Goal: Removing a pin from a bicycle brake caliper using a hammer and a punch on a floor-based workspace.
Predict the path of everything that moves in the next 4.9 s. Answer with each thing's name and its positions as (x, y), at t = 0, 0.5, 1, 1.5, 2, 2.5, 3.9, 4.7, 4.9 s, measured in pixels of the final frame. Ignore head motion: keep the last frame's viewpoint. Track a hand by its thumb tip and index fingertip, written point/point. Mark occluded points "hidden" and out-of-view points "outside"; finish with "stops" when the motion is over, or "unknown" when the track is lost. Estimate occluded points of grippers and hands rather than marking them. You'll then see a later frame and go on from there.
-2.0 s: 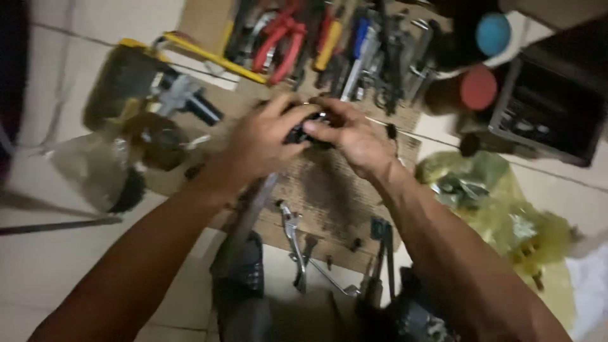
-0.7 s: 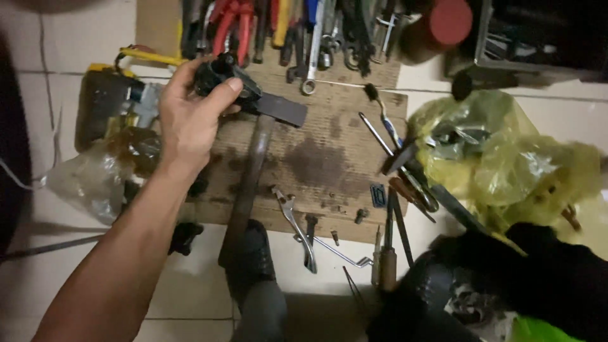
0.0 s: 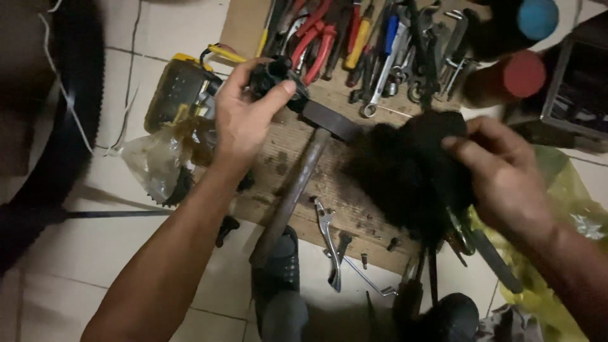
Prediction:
black brake caliper: (278, 83) (288, 84) (320, 99) (321, 111) (322, 111) (322, 106) (314, 109) stops
black rag: (413, 176) (362, 127) (383, 134) (381, 138) (381, 138) (365, 134) (367, 145) stops
left hand: (288, 86)/(274, 65) (312, 97)/(289, 69) (335, 112)/(322, 81) (328, 120)/(322, 93) (329, 117)/(331, 97) (328, 117)/(327, 99) (301, 114)/(301, 98) stops
right hand: (448, 141)/(448, 144) (326, 140)/(335, 110) (330, 142)/(338, 117) (333, 112)/(337, 94) (332, 113)/(337, 100) (372, 145)/(378, 132) (593, 157)/(588, 151) (594, 121)/(588, 123) (586, 121)/(583, 120)

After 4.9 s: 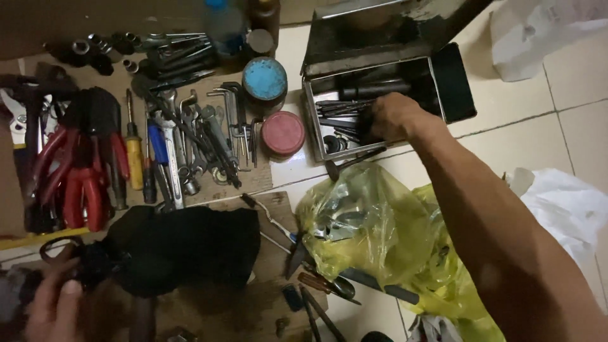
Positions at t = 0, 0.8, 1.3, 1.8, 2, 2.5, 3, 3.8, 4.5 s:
black brake caliper: (95, 263) (90, 270) (68, 293) (77, 290) (82, 283) (85, 285) (89, 284) (88, 290) (79, 286)
dark steel punch: hidden (85, 249) (25, 292) (1, 319) (20, 317) (56, 287) (62, 287) (97, 288) (84, 287)
pointed hammer with grey metal handle: (350, 275) (350, 275) (350, 275) (350, 275) (350, 275) (350, 275) (350, 275) (350, 275) (336, 264)
left hand: (74, 285)/(74, 261) (84, 289)/(90, 254) (79, 296)/(65, 271) (91, 290)/(74, 268) (97, 288)/(79, 270) (98, 285)/(72, 262) (99, 281)/(87, 261) (107, 293)/(101, 283) (93, 295)/(97, 278)
right hand: (373, 133)/(375, 130) (98, 268)/(83, 226) (37, 293)/(6, 275) (19, 323)/outside (37, 322)/(4, 311) (32, 322)/outside (35, 323)/(6, 307) (135, 290)/(128, 260) (346, 288)/(347, 266)

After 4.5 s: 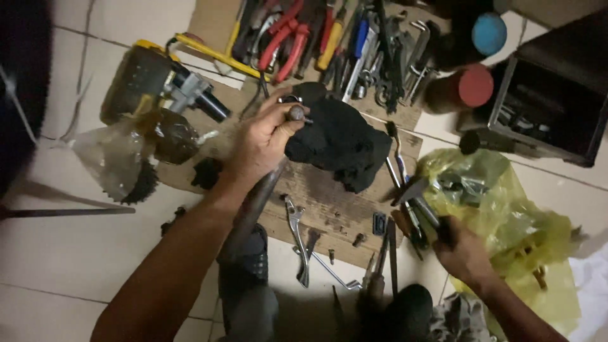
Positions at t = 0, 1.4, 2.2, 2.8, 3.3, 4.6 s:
black brake caliper: (293, 110) (293, 101) (293, 110) (284, 124) (294, 123) (295, 118)
dark steel punch: (295, 113) (300, 93) (292, 102) hidden hidden (297, 101)
pointed hammer with grey metal handle: (430, 217) (321, 89) (312, 98) (296, 114) (318, 109) (331, 102)
left hand: (301, 122)/(305, 112) (303, 116)/(308, 109) (304, 117)/(309, 107) (313, 131)/(306, 100) (320, 133)/(309, 99) (317, 126)/(309, 100)
right hand: (434, 238)/(438, 223) (296, 110)/(311, 113) (293, 106)/(304, 115) (275, 127)/(293, 132) (292, 111)/(308, 119) (304, 110)/(316, 114)

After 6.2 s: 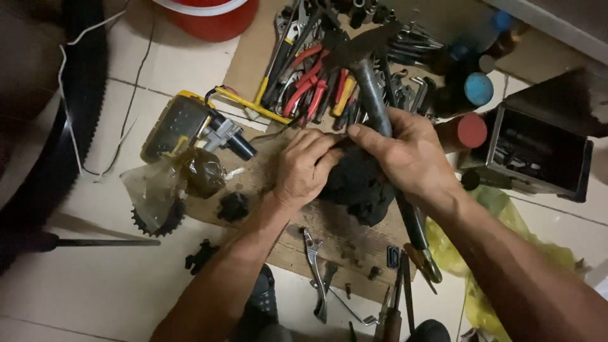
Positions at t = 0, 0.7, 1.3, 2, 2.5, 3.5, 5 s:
black brake caliper: hidden hidden hidden (351, 182) (324, 150) (307, 153) (307, 162)
dark steel punch: (344, 141) (372, 139) (400, 162) (415, 182) (399, 166) (397, 174) (379, 177)
pointed hammer with grey metal handle: (382, 128) (589, 154) (490, 184) (479, 172) (458, 162) (438, 167) (417, 169)
left hand: (345, 146)/(343, 142) (367, 153)/(362, 143) (390, 176)/(386, 165) (387, 207)/(357, 146) (355, 159)/(337, 136) (326, 146)/(313, 146) (327, 171)/(306, 155)
right hand: (347, 128)/(361, 145) (530, 238)/(542, 228) (449, 192)/(445, 200) (443, 178)/(442, 182) (423, 172)/(426, 180) (409, 175)/(416, 185) (389, 175)/(394, 183)

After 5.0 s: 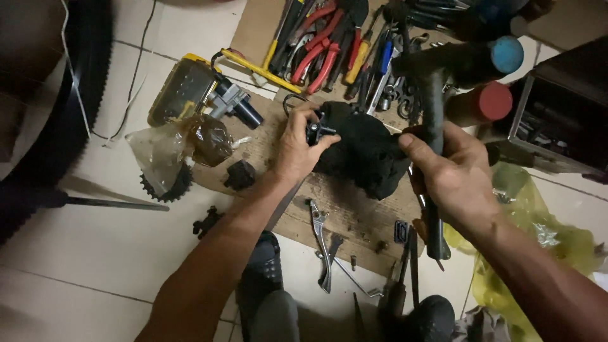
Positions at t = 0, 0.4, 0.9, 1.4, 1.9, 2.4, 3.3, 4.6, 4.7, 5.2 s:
black brake caliper: (316, 130) (318, 126) (321, 123) (325, 123) (327, 124) (326, 123) (330, 120) hidden hidden (372, 150)
dark steel punch: (391, 142) (346, 124) (336, 112) (330, 112) (328, 111) (326, 108) (332, 107) (357, 109) (372, 109) (394, 119)
pointed hammer with grey metal handle: (434, 133) (385, 123) (375, 103) (364, 109) (361, 104) (360, 99) (366, 98) (400, 87) (415, 81) (447, 88)
left hand: (337, 141)/(315, 122) (339, 132)/(317, 116) (346, 130)/(323, 113) (347, 134)/(327, 110) (347, 133)/(330, 111) (347, 134)/(329, 112) (350, 126)/(331, 102) (357, 118)/(357, 106) (364, 118)/(367, 106) (374, 108)/(385, 125)
right hand: (403, 139)/(408, 148) (358, 131)/(369, 136) (348, 114)/(358, 121) (340, 119)/(352, 125) (340, 115)/(352, 122) (336, 109)/(348, 115) (344, 108)/(357, 113) (373, 95)/(382, 106) (386, 92)/(392, 105) (413, 103)/(430, 118)

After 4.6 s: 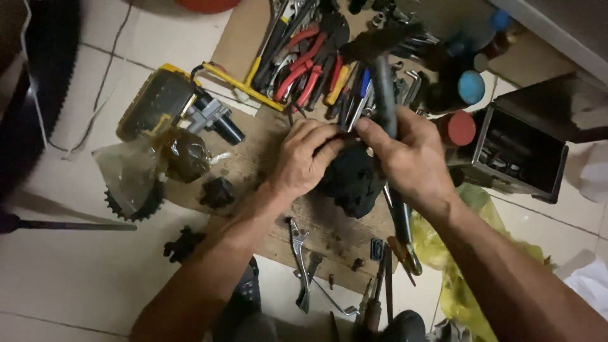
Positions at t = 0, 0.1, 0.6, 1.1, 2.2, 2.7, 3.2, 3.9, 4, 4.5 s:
black brake caliper: hidden hidden (359, 176) (365, 198) (372, 209) (374, 214) (380, 213) (379, 213) (377, 211) (376, 200)
dark steel punch: (346, 136) (361, 137) (383, 150) (408, 164) (428, 179) (419, 183) (415, 186) (413, 185) (410, 182) (403, 158)
pointed hammer with grey metal handle: (388, 119) (403, 115) (435, 127) (474, 131) (488, 148) (477, 152) (472, 158) (469, 157) (465, 155) (548, 204)
left hand: (344, 143)/(344, 132) (352, 145)/(355, 133) (363, 138)/(372, 152) (401, 148)/(412, 157) (397, 145)/(402, 182) (406, 175)/(392, 198) (405, 174)/(396, 195) (402, 178)/(386, 197) (396, 177)/(382, 191) (394, 165)/(394, 182)
right hand: (363, 124)/(370, 136) (375, 124)/(381, 135) (403, 139)/(419, 153) (434, 147)/(445, 164) (445, 160)/(458, 176) (440, 169)/(449, 180) (436, 179)/(454, 194) (434, 177)/(442, 185) (437, 180)/(444, 182) (564, 251)/(568, 163)

